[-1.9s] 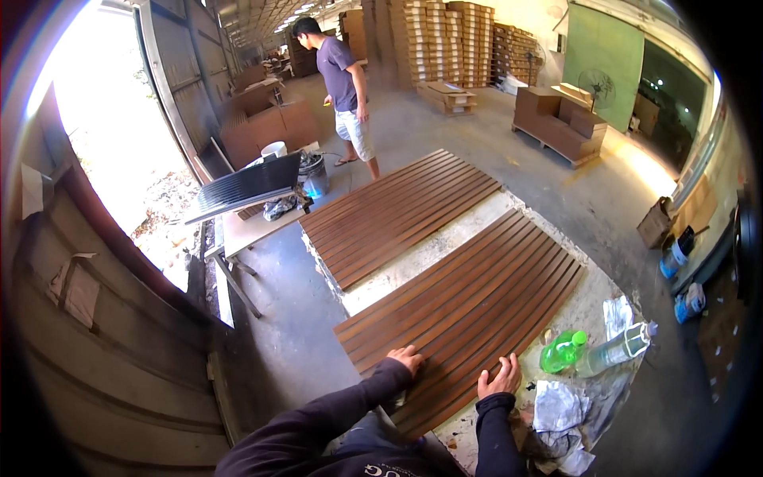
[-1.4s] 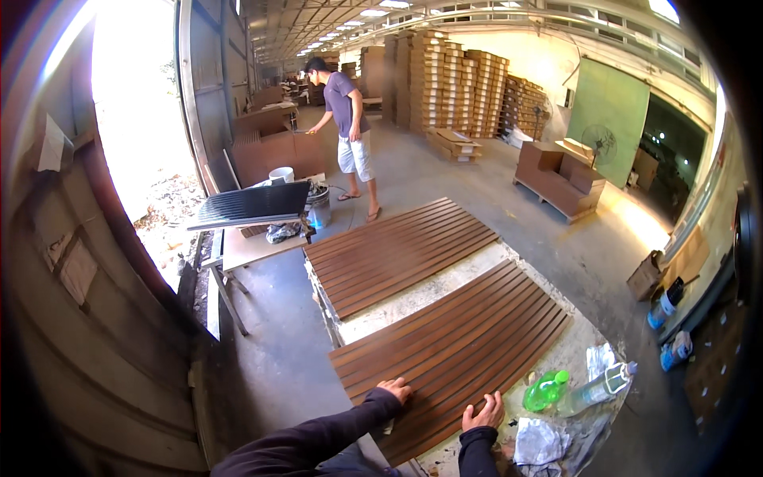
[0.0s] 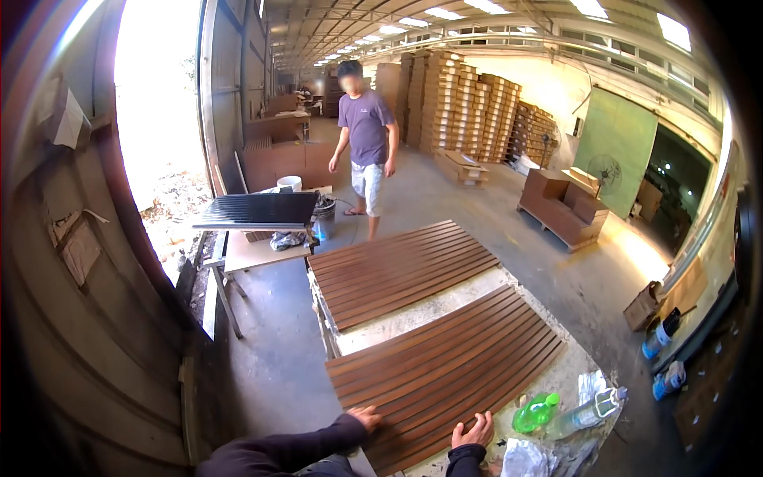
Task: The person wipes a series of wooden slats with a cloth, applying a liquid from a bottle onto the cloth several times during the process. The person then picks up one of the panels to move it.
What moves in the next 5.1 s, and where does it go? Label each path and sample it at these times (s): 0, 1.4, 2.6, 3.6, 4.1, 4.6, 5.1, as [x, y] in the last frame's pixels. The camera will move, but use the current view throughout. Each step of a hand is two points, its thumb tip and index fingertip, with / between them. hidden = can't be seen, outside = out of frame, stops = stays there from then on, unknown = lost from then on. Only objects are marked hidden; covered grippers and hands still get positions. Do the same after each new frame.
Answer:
grey-white wiping cloth: hidden [399, 464] [377, 430] [382, 435] [347, 441] [344, 437] [365, 443]
green plastic bottle: [534, 414] [534, 414] [534, 414] [534, 414] [534, 414] [537, 409] [510, 443]
left hand: [378, 425]/[378, 421] [390, 470]/[398, 459] [368, 440]/[381, 433] [375, 441]/[390, 437] [334, 445]/[346, 443] [333, 444]/[339, 435] [361, 432]/[366, 432]
right hand: [463, 427]/[480, 416] [405, 459]/[414, 449] [460, 429]/[480, 416] [460, 432]/[479, 419] [467, 436]/[487, 416] [524, 403]/[567, 399] [506, 450]/[531, 432]

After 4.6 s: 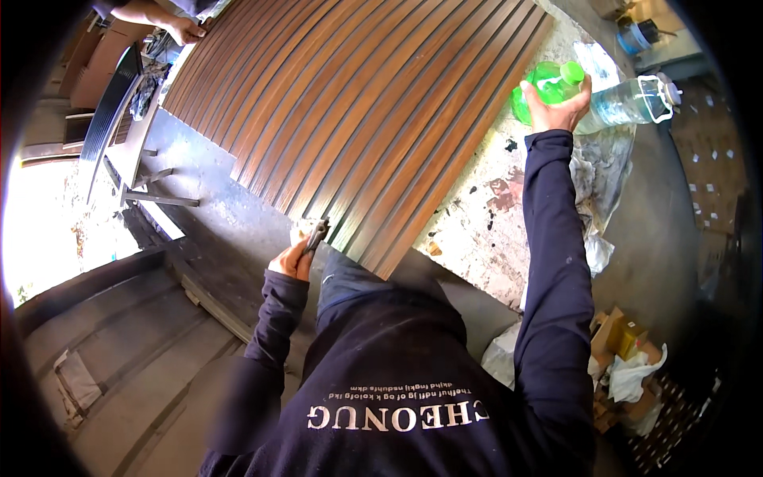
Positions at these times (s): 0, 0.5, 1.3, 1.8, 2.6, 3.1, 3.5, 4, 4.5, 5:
grey-white wiping cloth: [312, 234] [333, 232] [384, 227] [404, 182] [375, 181] [397, 139] [382, 190] [358, 206] [351, 204] [360, 231]
green plastic bottle: [546, 93] [531, 156] [450, 240] [457, 229] [523, 149] [529, 138] stops
left hand: [308, 252]/[306, 236] [317, 223]/[324, 215] [378, 226]/[390, 203] [404, 200]/[413, 185] [369, 202]/[374, 182] [388, 168]/[394, 145] [376, 217]/[380, 191] [345, 233]/[359, 207] [336, 234]/[351, 204] [344, 253]/[359, 228]
right hand: [522, 84]/[587, 80] [530, 168]/[555, 133] [455, 255]/[456, 203] [466, 238]/[462, 191] [516, 148]/[553, 127] [480, 179]/[506, 169] [451, 177]/[473, 154] [448, 170]/[467, 141] stops

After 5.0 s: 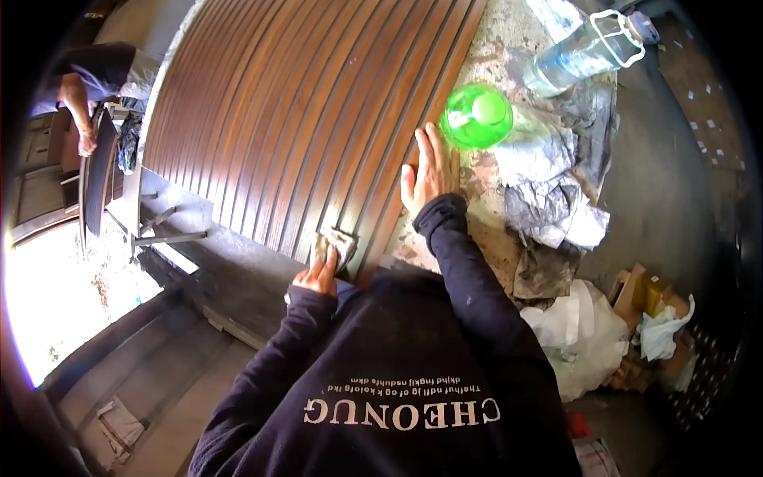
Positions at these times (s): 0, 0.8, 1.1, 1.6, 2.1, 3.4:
grey-white wiping cloth: [337, 246] [381, 139] [364, 203] [366, 187] [415, 51] [389, 189]
left hand: [328, 268]/[335, 243] [378, 169]/[382, 141] [352, 235]/[364, 204] [354, 216]/[365, 189] [422, 71]/[421, 47] [379, 222]/[390, 194]
right hand: [411, 168]/[423, 132] [415, 170]/[418, 135] [418, 175]/[425, 139] [415, 176]/[421, 136] [414, 176]/[421, 135] [425, 160]/[438, 127]

